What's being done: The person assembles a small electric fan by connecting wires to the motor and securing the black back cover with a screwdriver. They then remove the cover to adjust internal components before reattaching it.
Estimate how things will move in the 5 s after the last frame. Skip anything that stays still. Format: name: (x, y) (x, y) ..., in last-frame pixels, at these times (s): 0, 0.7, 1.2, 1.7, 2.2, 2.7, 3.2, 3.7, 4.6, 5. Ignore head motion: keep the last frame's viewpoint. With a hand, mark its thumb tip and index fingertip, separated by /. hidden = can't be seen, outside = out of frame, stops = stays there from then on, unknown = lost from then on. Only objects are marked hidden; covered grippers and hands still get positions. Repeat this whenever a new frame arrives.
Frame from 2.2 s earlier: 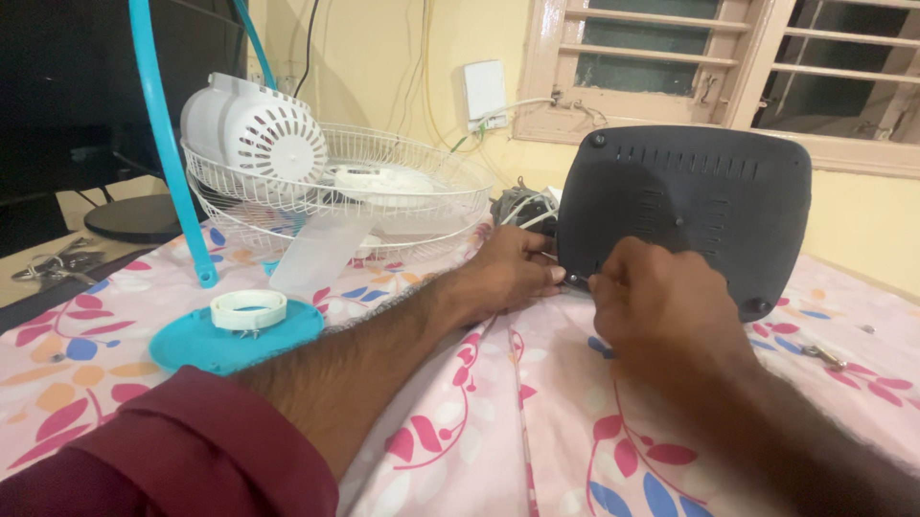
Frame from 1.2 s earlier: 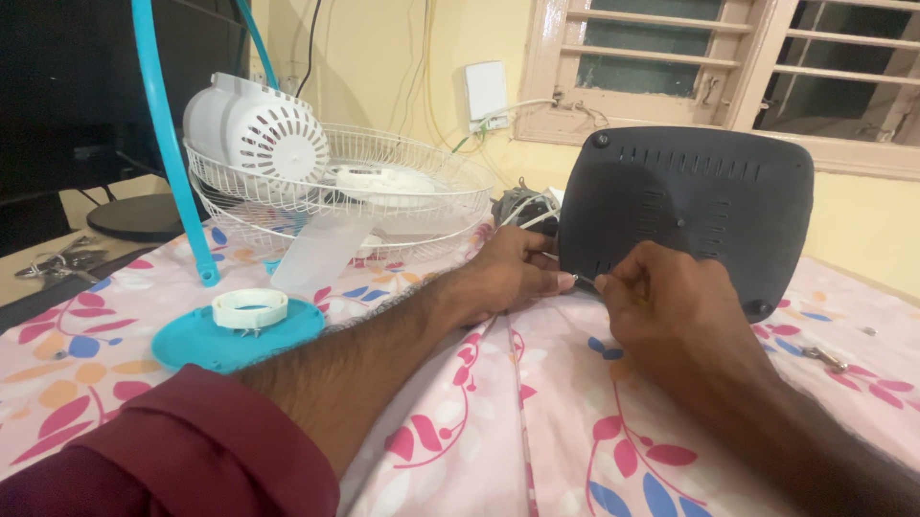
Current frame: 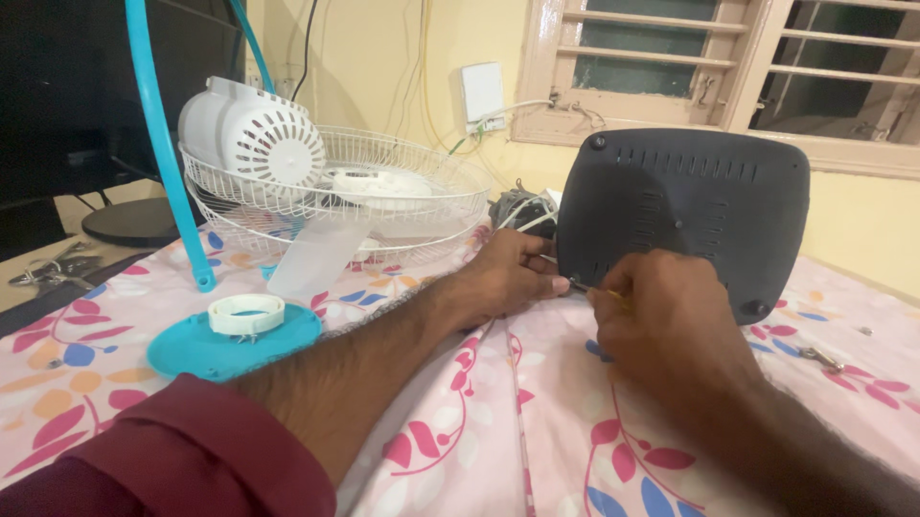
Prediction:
yellow screwdriver: (609, 293) (594, 289) (597, 289) (612, 290) (611, 294) (598, 290) (596, 288) (596, 295) (600, 290) (582, 293)
right hand: (596, 288)/(608, 302) (597, 290)/(614, 316) (606, 294)/(613, 307) (608, 299)/(631, 303) (604, 297)/(629, 292) (608, 282)/(638, 299) (602, 268)/(631, 289) (595, 300)/(618, 311) (604, 293)/(608, 294) (584, 288)/(609, 301)

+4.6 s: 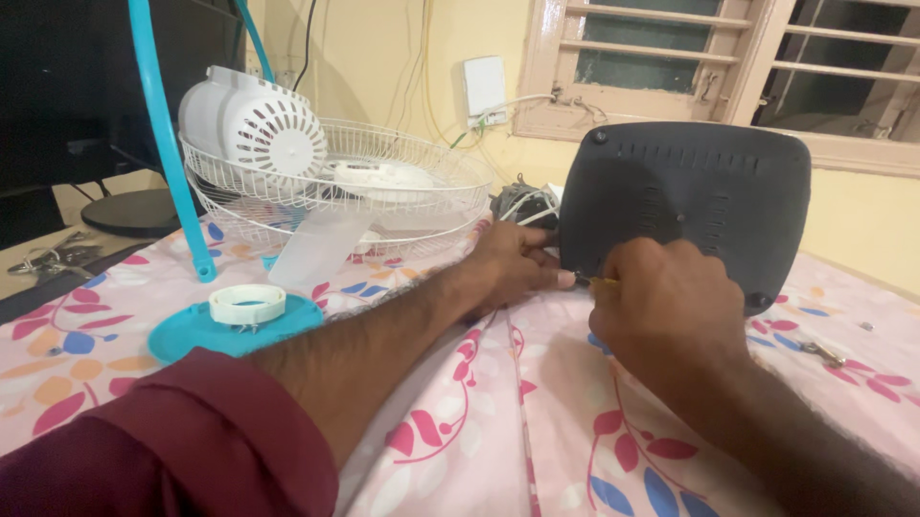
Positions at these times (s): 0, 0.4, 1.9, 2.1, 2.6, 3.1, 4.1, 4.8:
teal fan base with black cover: (683, 217) (684, 217) (685, 212) (683, 215) (684, 216) (723, 218) (707, 219) (708, 220)
yellow screwdriver: (604, 283) (585, 286) (595, 285) (671, 263) (859, 206) (832, 256) (659, 305) (676, 347)
left hand: (566, 282)/(571, 251) (568, 284)/(573, 256) (570, 278)/(572, 259) (578, 263)/(573, 259) (577, 257)/(580, 241) (603, 277)/(606, 237) (602, 283)/(581, 238) (602, 284)/(584, 247)
right hand: (608, 286)/(611, 287) (588, 281)/(612, 294) (602, 283)/(607, 305) (642, 255)/(656, 307) (786, 271)/(761, 199) (817, 201)/(804, 226) (647, 326)/(657, 327) (794, 347)/(787, 346)

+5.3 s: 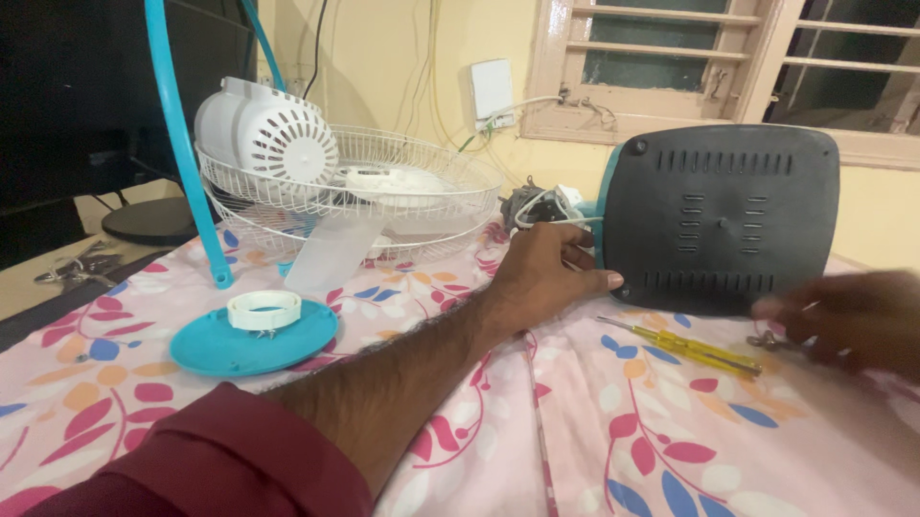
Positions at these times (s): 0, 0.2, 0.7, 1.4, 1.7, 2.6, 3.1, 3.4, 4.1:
teal fan base with black cover: (722, 221) (721, 221) (721, 223) (724, 224) (744, 216) (745, 204) (811, 201) (828, 201) (836, 208)
grey fan motor: (533, 207) (533, 207) (533, 207) (533, 207) (533, 207) (533, 207) (536, 212) (545, 215) (552, 224)
left hand: (613, 285)/(593, 250) (615, 285)/(594, 249) (613, 285)/(596, 252) (614, 285)/(596, 249) (620, 285)/(643, 231) (638, 303)/(623, 306) (564, 252)/(555, 250) (566, 260)/(540, 212) (570, 256)/(543, 209)
right hand: (765, 316)/(771, 321) (813, 311)/(805, 309) (833, 339)/(814, 317) (806, 283)/(792, 281) (689, 241)/(754, 226) (684, 231)/(785, 150) (784, 211)/(805, 159) (814, 231)/(820, 218) (674, 264)/(659, 245)

